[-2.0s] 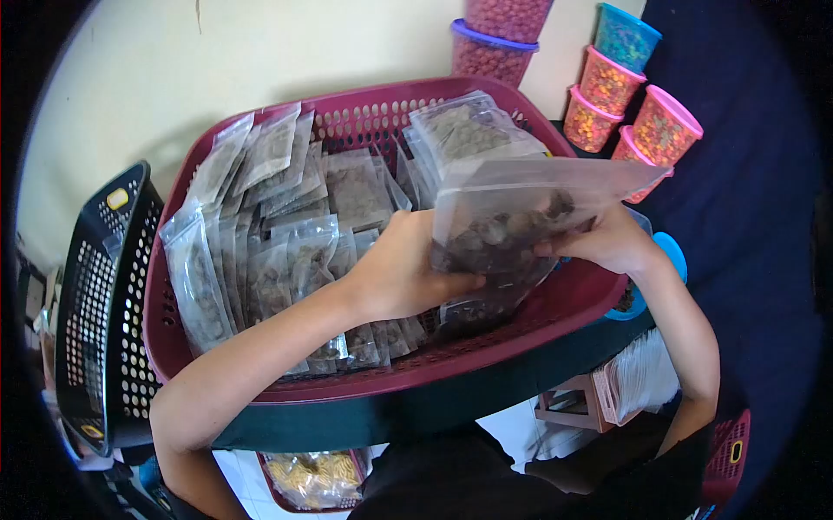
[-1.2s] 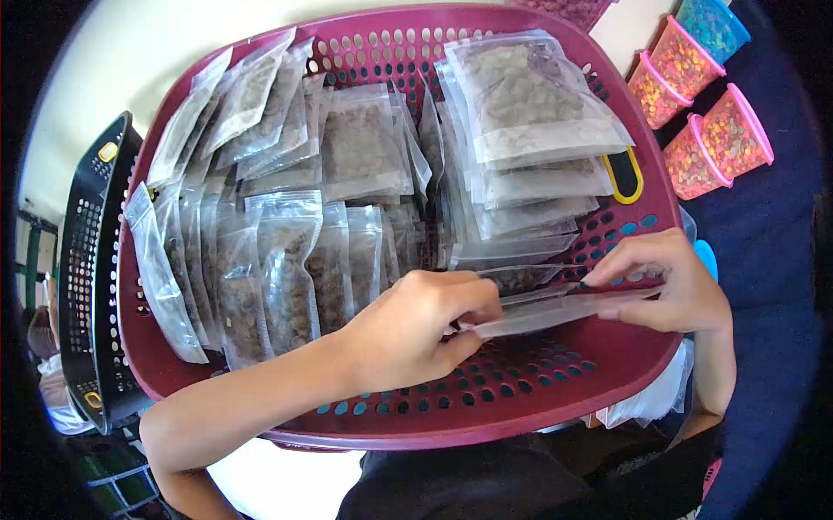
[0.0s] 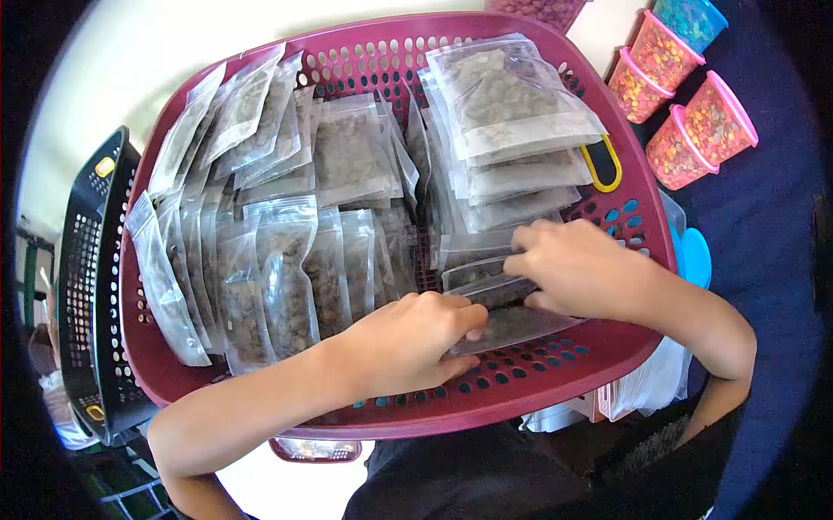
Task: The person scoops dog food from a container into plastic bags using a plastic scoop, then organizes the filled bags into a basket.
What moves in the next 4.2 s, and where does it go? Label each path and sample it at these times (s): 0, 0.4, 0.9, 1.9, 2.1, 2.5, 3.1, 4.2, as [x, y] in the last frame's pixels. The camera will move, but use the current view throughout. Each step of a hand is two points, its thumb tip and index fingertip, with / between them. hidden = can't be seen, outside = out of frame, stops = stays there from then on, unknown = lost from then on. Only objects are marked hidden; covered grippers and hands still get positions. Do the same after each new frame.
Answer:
left hand: [464, 362]/[466, 337] [472, 361]/[466, 344] [468, 346]/[464, 329] [409, 341]/[389, 313] outside [311, 464]/[314, 452] [463, 461]/[469, 448] [552, 419]/[556, 400]
right hand: [528, 291]/[525, 270] [539, 284]/[539, 284] [539, 280]/[535, 280] [519, 298]/[519, 275] [521, 283]/[518, 265] [544, 287]/[535, 263] [647, 470]/[650, 466] [603, 385]/[615, 377]

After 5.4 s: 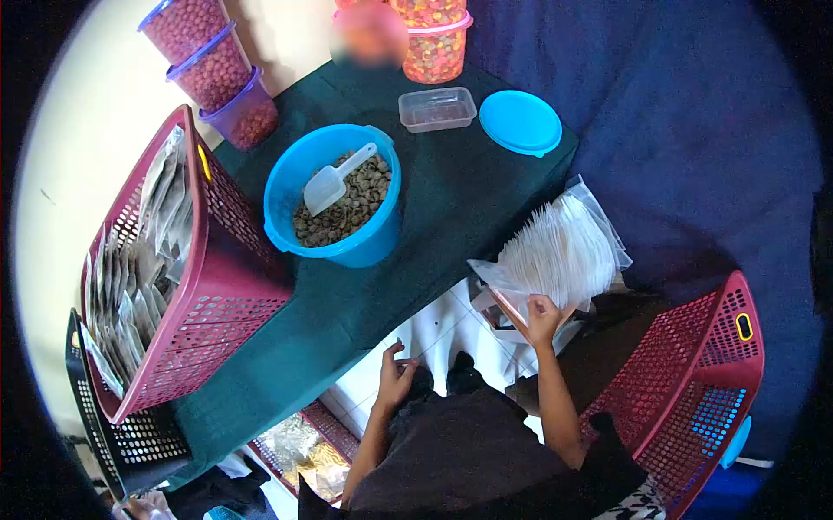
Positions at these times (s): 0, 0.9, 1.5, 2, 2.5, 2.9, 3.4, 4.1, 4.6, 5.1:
clear plastic zip pouch: [510, 286] [347, 340] [287, 350] [283, 327] [275, 333] [252, 373] [254, 402] [276, 348] [286, 316] [276, 325]
translucent plastic scoop: [331, 185] [331, 185] [331, 185] [331, 185] [331, 185] [331, 185] [331, 185] [331, 185] [326, 188] [313, 164]
left hand: [415, 363]/[399, 343] [270, 333]/[358, 303] [219, 351]/[286, 277] [247, 366]/[311, 262] [249, 389]/[290, 275] [226, 416]/[267, 317] [239, 443]/[269, 337] [267, 415]/[287, 289] [330, 354]/[252, 282] [338, 306]/[255, 276]
right hand: [529, 299]/[530, 297] [407, 337]/[405, 331] [329, 339]/[335, 322] [287, 308]/[249, 276] [282, 314]/[255, 299] [249, 349]/[240, 345] [255, 382]/[246, 376] [300, 356]/[300, 348] [343, 170]/[334, 155] [335, 144]/[321, 137]

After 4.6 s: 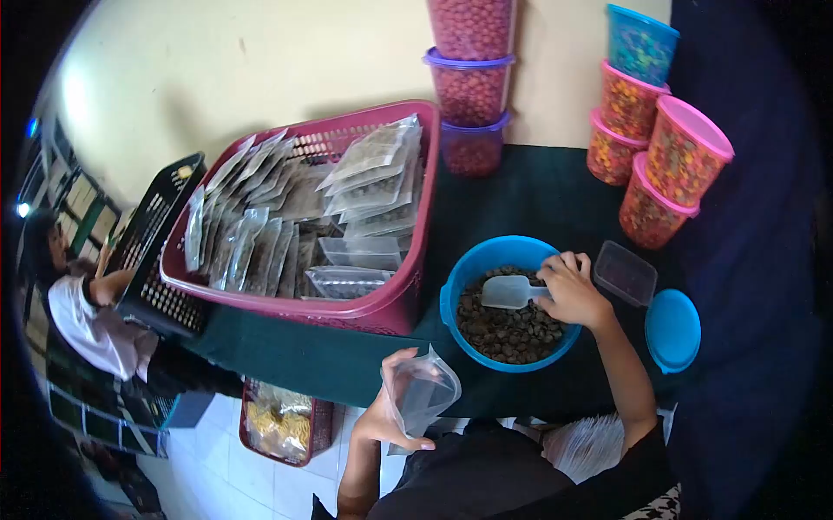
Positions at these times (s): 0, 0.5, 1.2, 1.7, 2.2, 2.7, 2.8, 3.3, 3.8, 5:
clear plastic zip pouch: [420, 394] [400, 384] [375, 384] [365, 386] [423, 376] [424, 369] [422, 370] [413, 367] [388, 354] [423, 366]
translucent plastic scoop: [510, 291] [526, 284] [449, 375] [378, 396] [435, 379] [432, 371] [429, 369] [417, 362] hidden hidden
left hand: [432, 447]/[414, 348] [457, 405]/[421, 348] [439, 415]/[425, 350] [304, 387]/[244, 344] [397, 366]/[386, 363] [426, 399]/[415, 366] [425, 403]/[415, 370] [429, 408]/[418, 375] [440, 398]/[416, 334] [450, 402]/[400, 337]
right hand: [539, 299]/[542, 280] [563, 301]/[557, 284] [454, 372]/[439, 367] [427, 388]/[404, 377] [446, 371]/[440, 363] [432, 360]/[433, 358] [430, 355]/[431, 349] [412, 347]/[420, 342] [403, 352]/[414, 342] [539, 272]/[545, 267]

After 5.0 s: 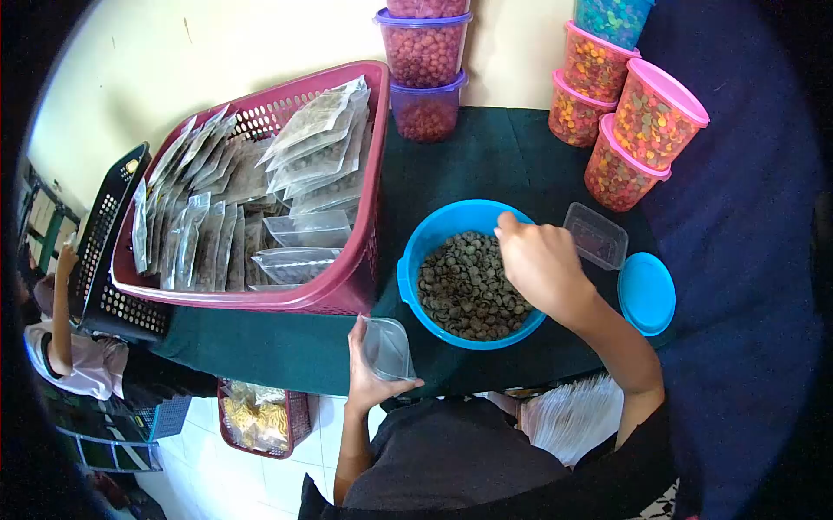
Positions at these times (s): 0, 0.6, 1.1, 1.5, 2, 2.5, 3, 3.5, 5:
clear plastic zip pouch: [387, 348] [396, 351] [402, 347] [405, 342] [405, 342] [406, 345] [409, 348] [406, 346] [402, 347]
translucent plastic scoop: hidden hidden [470, 255] [471, 263] [487, 240] [464, 263] [464, 266] [470, 276] [464, 282]
left hand: [420, 385]/[359, 319] [432, 382]/[367, 320] [427, 386]/[385, 313] [424, 386]/[393, 308] [422, 386]/[389, 305] [422, 385]/[394, 309] [423, 388]/[402, 314] [422, 391]/[396, 309] [419, 389]/[390, 311]
right hand: [507, 239]/[513, 233] [515, 249]/[513, 239] [488, 262]/[488, 254] [485, 295]/[483, 288] [514, 252]/[506, 233] [495, 267]/[483, 248] [491, 279]/[484, 255] [493, 294]/[487, 268] [469, 304]/[478, 269]

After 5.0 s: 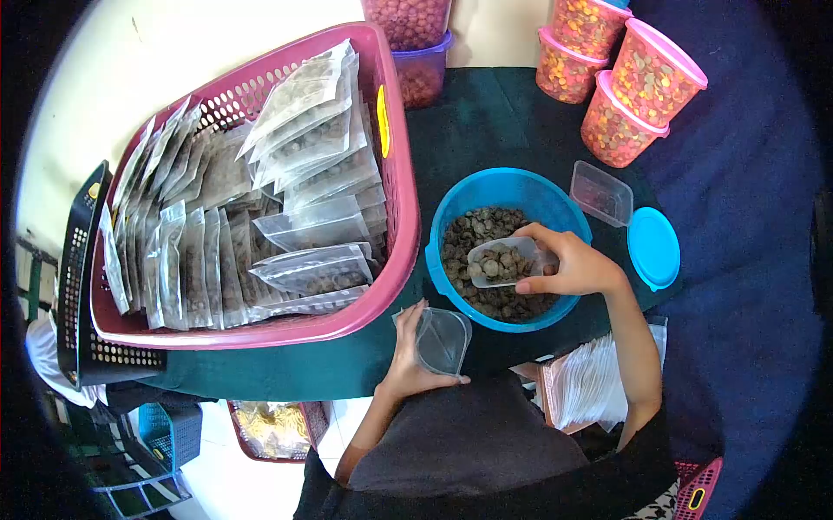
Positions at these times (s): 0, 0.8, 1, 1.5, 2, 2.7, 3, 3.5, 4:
translucent plastic scoop: [508, 263] [505, 310] [496, 262] [486, 220] [475, 227] [486, 263] [489, 265] [496, 254] [500, 299]
left hand: [464, 381]/[422, 303] [459, 371]/[421, 302] [465, 380]/[420, 304] [472, 380]/[441, 303] unknown
right hand: [521, 288]/[517, 245] [476, 338]/[462, 302] [522, 280]/[523, 235] [512, 227]/[491, 214] [502, 231]/[479, 213] [510, 287]/[478, 252] [519, 286]/[483, 255] [527, 276]/[495, 239] [539, 316]/[500, 276]

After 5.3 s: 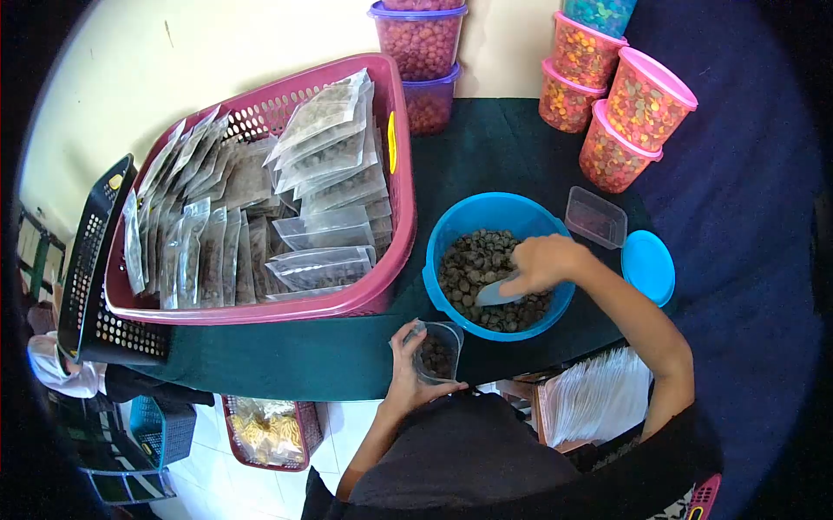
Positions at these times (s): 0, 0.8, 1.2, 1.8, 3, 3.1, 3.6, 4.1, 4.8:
translucent plastic scoop: [496, 292] [520, 311] [504, 310] [507, 304] [480, 273] [482, 269] [466, 270] [485, 270] [483, 307]
left hand: [463, 386]/[424, 331] [472, 375]/[427, 329] [471, 376]/[426, 328] [462, 379]/[424, 326] [462, 379]/[421, 332] [464, 379]/[423, 336] [467, 374]/[411, 358] [431, 373]/[413, 357] [409, 373]/[415, 358]
right hand: [499, 296]/[536, 273] [513, 308]/[542, 279] [502, 307]/[530, 285] [509, 300]/[539, 284] [492, 293]/[484, 252] [496, 295]/[486, 254] [483, 289]/[474, 250] [508, 291]/[492, 252] [498, 340]/[503, 284]

